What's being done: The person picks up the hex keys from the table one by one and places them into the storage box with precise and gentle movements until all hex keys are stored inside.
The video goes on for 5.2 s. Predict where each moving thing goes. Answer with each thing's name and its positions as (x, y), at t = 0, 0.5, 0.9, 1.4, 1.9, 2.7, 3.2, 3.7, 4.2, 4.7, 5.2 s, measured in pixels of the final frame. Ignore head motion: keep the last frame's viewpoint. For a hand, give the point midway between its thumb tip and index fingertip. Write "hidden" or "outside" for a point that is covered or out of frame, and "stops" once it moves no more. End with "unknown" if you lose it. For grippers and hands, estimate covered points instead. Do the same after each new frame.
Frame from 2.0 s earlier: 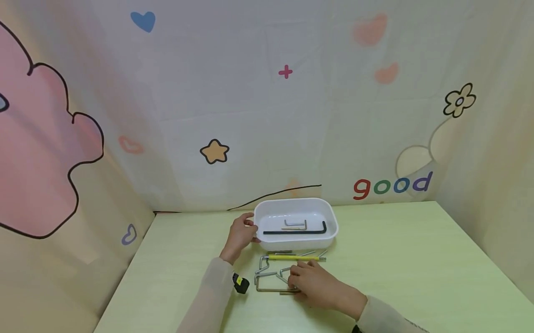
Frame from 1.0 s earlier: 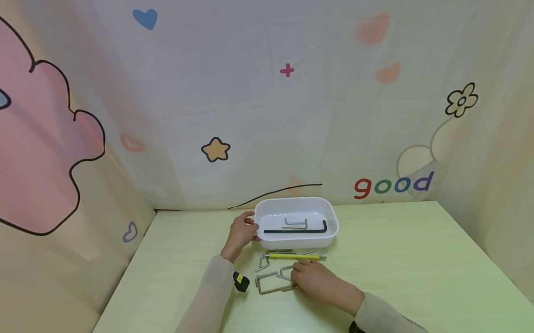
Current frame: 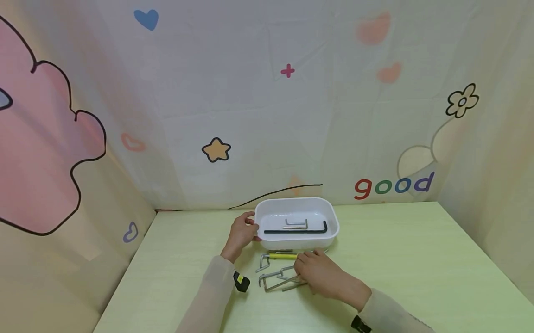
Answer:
long brass hex key: (279, 284) (284, 281) (286, 274) (285, 260) (289, 242) (291, 214) (289, 209) (288, 213) (295, 221) stops
right hand: (301, 269) (303, 264) (302, 258) (304, 246) (307, 231) (306, 208) (302, 202) (299, 205) (297, 209) (298, 210) (301, 214)

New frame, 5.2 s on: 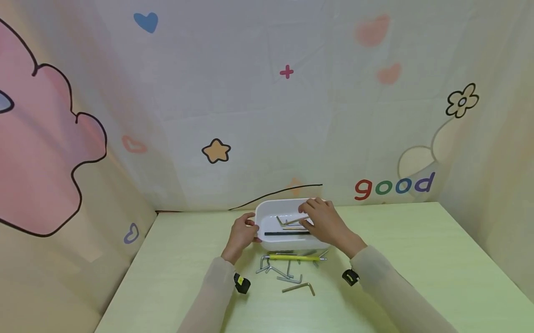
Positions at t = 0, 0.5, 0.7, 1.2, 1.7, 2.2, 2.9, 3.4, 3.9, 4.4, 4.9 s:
shorter brass hex key: (299, 287) (299, 287) (299, 287) (299, 287) (299, 287) (299, 287) (295, 289) (295, 289) (294, 289) (293, 283) (293, 272)
right hand: (301, 214) (299, 225) (299, 231) (297, 247) (296, 263) (301, 277) (305, 279) (302, 277) (301, 277) (304, 270) (304, 261)

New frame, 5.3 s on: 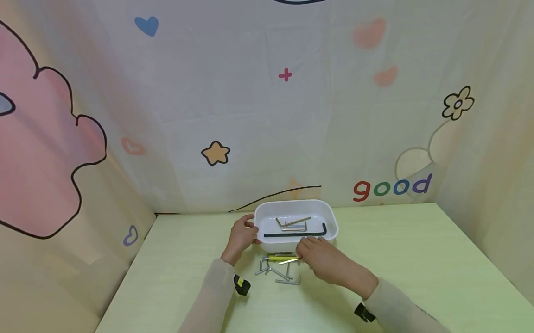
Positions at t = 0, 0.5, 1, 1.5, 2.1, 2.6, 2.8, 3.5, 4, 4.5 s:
shorter brass hex key: (292, 260) (293, 243) (294, 228) (294, 213) (293, 211) (294, 211) (287, 217) stops
right hand: (304, 252) (305, 239) (305, 224) (305, 212) (302, 208) (301, 208) (298, 209) (297, 215) (293, 219) (292, 229)

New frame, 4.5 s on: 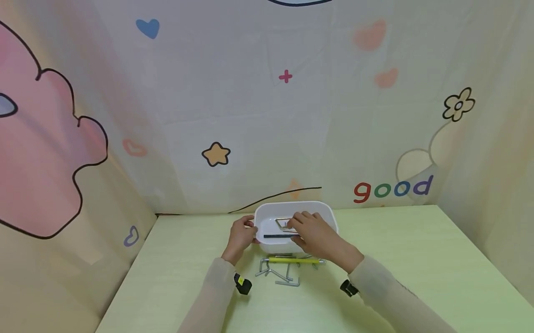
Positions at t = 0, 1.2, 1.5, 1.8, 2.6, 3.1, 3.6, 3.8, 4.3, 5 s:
right hand: (292, 230) (295, 257) (297, 259) (297, 258) (298, 255) (296, 256) (299, 255) (300, 254) (301, 253) (303, 247)

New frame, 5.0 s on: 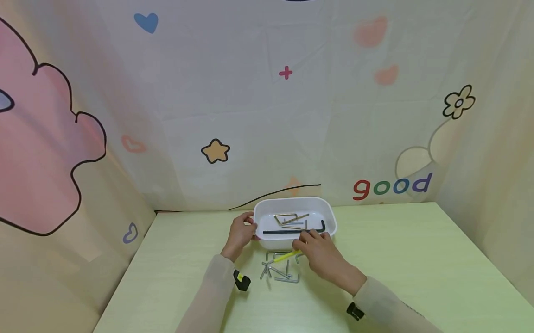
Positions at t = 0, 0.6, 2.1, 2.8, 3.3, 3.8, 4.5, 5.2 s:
large yellow hex key: (291, 254) (292, 242) (295, 207) (292, 209) (289, 222) stops
right hand: (302, 245) (302, 236) (304, 205) (299, 207) (295, 211) (292, 210) (295, 218) (296, 232)

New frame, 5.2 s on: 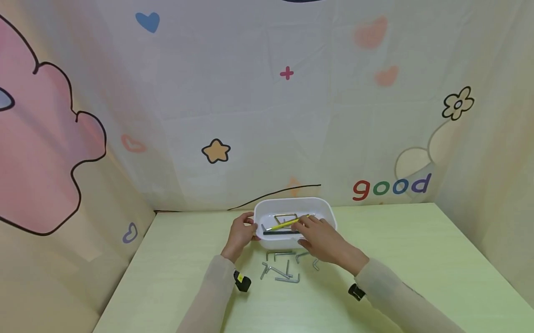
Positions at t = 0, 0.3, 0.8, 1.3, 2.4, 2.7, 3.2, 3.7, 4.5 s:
right hand: (296, 232) (300, 239) (308, 251) (313, 256) (318, 256) (320, 257) (319, 259) (319, 261) (313, 254)

